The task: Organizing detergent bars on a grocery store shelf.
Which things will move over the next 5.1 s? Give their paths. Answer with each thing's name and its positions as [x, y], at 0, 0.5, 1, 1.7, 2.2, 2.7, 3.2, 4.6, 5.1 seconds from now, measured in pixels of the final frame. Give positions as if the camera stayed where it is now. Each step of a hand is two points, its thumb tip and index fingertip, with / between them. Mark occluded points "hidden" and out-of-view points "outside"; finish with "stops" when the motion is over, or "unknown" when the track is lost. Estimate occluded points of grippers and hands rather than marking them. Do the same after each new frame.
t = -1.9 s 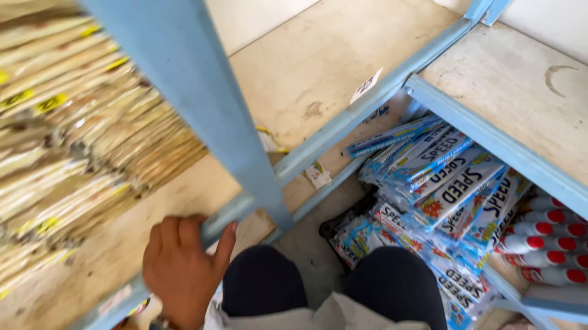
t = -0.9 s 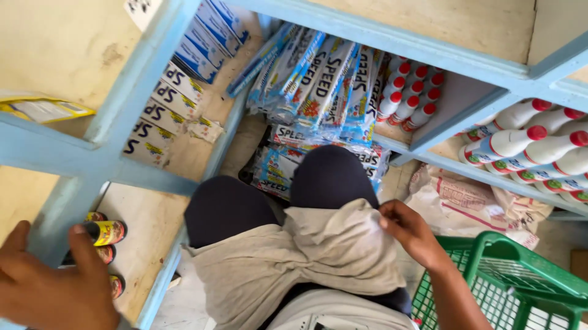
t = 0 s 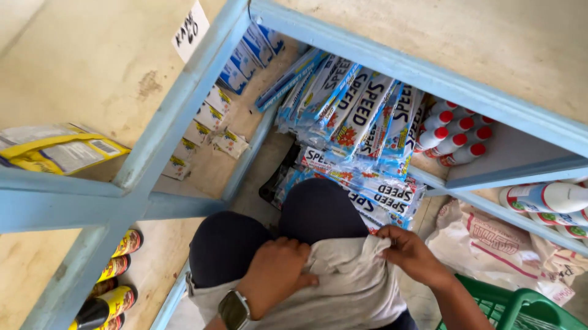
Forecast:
blue and white Speed detergent bar: [365, 107] [365, 107] [365, 107] [373, 111] [359, 184] [376, 227] [415, 187] [324, 56] outside
light gray cloth: [331, 284] [319, 258] [301, 263] [327, 245] stops
left hand: [315, 280]/[300, 256] [324, 207]/[320, 189] [364, 310]/[366, 286] [344, 155]/[342, 145] [356, 165]/[357, 144] [378, 245]/[399, 224] [422, 203]/[438, 157] [241, 107]/[277, 55] [210, 97]/[246, 43]
right hand: [379, 257]/[373, 239] [386, 262]/[393, 239] [428, 297]/[430, 296] [358, 149]/[350, 150] [373, 234]/[362, 239] [390, 283]/[376, 254] [425, 311]/[404, 232] [326, 124]/[307, 92] [316, 53]/[303, 11]

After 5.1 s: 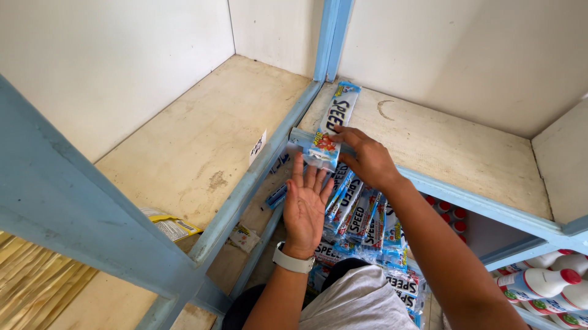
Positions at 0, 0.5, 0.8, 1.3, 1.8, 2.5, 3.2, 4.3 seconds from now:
blue and white Speed detergent bar: [334, 121] [329, 108] [325, 106] [324, 104] [330, 105] stops
blue and white Speed detergent bar: hidden hidden hidden hidden hidden hidden [338, 193] [312, 253]
left hand: [286, 181]/[301, 152] [292, 172]/[310, 144] [291, 168]/[306, 143] [313, 174]/[303, 141] [319, 186]/[318, 149] [321, 221]/[319, 207] [336, 216]/[320, 201] [289, 325]/[274, 305]
right hand: [340, 159]/[333, 137] [334, 151]/[324, 119] [331, 147]/[319, 114] [313, 135]/[331, 104] [323, 151]/[335, 108] [331, 220]/[326, 203] [335, 221]/[336, 206] [338, 246]/[323, 239]

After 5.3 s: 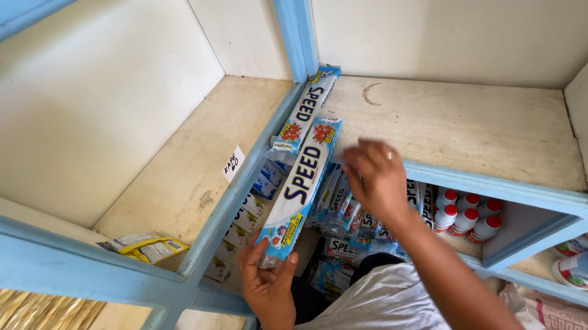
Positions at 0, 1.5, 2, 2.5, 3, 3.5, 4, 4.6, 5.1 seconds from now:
blue and white Speed detergent bar: [301, 183] [328, 110] [330, 107] [331, 105] [328, 112] [323, 112] stops
Speed detergent bar with red-trimmed wrapper: hidden hidden hidden hidden hidden hidden [353, 191] [329, 272] [350, 230]
left hand: [294, 254]/[269, 239] [318, 164]/[292, 152] [306, 156]/[283, 158] [302, 156]/[273, 141] [307, 166]/[275, 145] [339, 218]/[333, 203] [332, 204]/[325, 205] outside/[315, 324] outside/[314, 298]
right hand: [346, 162]/[344, 150] [320, 153]/[336, 107] [320, 163]/[334, 106] [320, 159]/[327, 109] [322, 149]/[335, 105] [334, 206]/[334, 195] [358, 211]/[355, 210] [341, 234]/[320, 235] [379, 189]/[341, 180]

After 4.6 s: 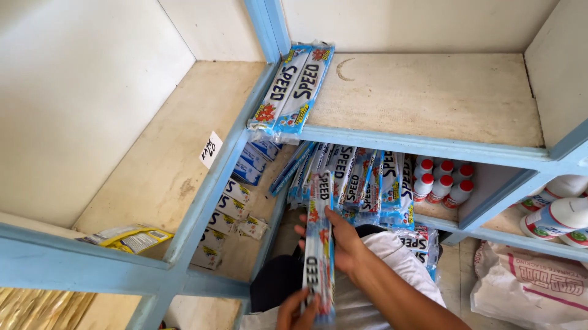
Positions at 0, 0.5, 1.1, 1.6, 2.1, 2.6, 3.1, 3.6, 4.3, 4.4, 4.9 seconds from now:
Speed detergent bar with red-trimmed wrapper: [319, 246] [335, 203] [338, 176] [342, 176] [340, 178] [343, 180] [347, 184] [352, 186] [338, 176] [333, 169] [322, 159]
left hand: [320, 312]/[308, 295] [323, 300]/[305, 271] [328, 266]/[317, 252] [335, 266]/[327, 254] [335, 269]/[327, 258] [342, 273]/[333, 261] [346, 276]/[340, 263] [358, 284]/[349, 267] [348, 271]/[336, 248] [336, 257]/[329, 235] [300, 208]/[315, 214]
right hand: [328, 208]/[308, 211] [363, 160]/[326, 153] [364, 164]/[331, 153] [365, 170]/[334, 162] [362, 186]/[344, 177] [359, 274]/[375, 213] [361, 279]/[364, 227] [367, 282]/[375, 226] [350, 260]/[363, 206] [344, 249]/[358, 196] [348, 199]/[322, 176]

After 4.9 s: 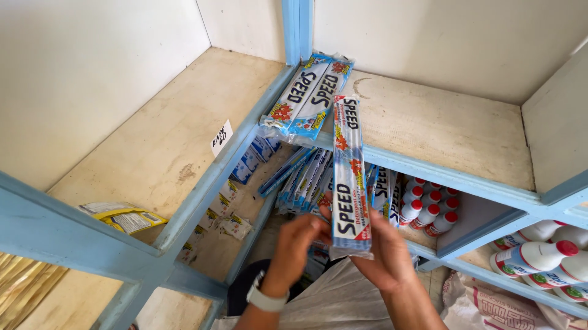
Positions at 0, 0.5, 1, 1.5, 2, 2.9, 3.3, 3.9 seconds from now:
blue and white Speed detergent bar: [322, 95] [321, 105] [321, 118] [321, 119] [315, 121] [316, 110] [321, 98] [326, 101]
Speed detergent bar with red-trimmed wrapper: [349, 174] [366, 188] [371, 186] [381, 173] [344, 146] [339, 120] [344, 104] [348, 107]
left hand: [311, 220]/[323, 228] [306, 146]/[311, 153] [301, 147]/[309, 145] [302, 150]/[306, 143] [294, 160]/[300, 154] [320, 176]/[299, 152] [318, 152]/[308, 136] [304, 176]/[294, 159]
right hand: [371, 218]/[340, 191] [373, 241]/[366, 202] [371, 244]/[369, 204] [380, 243]/[380, 199] [346, 172]/[345, 155] [327, 179]/[367, 114] [326, 156]/[370, 96] [331, 178]/[339, 154]

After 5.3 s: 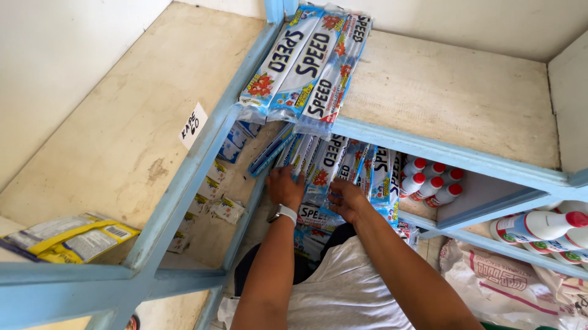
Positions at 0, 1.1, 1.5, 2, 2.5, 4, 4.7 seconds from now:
blue and white Speed detergent bar: [328, 160] [322, 263] [427, 156] [420, 117] [399, 111] [367, 79] [367, 76]
left hand: [301, 174]/[290, 167] [315, 301]/[308, 256] [397, 257]/[397, 213] [428, 192]/[409, 153] [412, 174]/[379, 151] [357, 135]/[364, 119] [351, 133]/[363, 115]
right hand: [332, 184]/[331, 177] [335, 243]/[326, 232] [441, 125]/[451, 90] [423, 85]/[430, 66] [412, 87]/[414, 74] [375, 84]/[384, 48] [378, 90]/[389, 48]

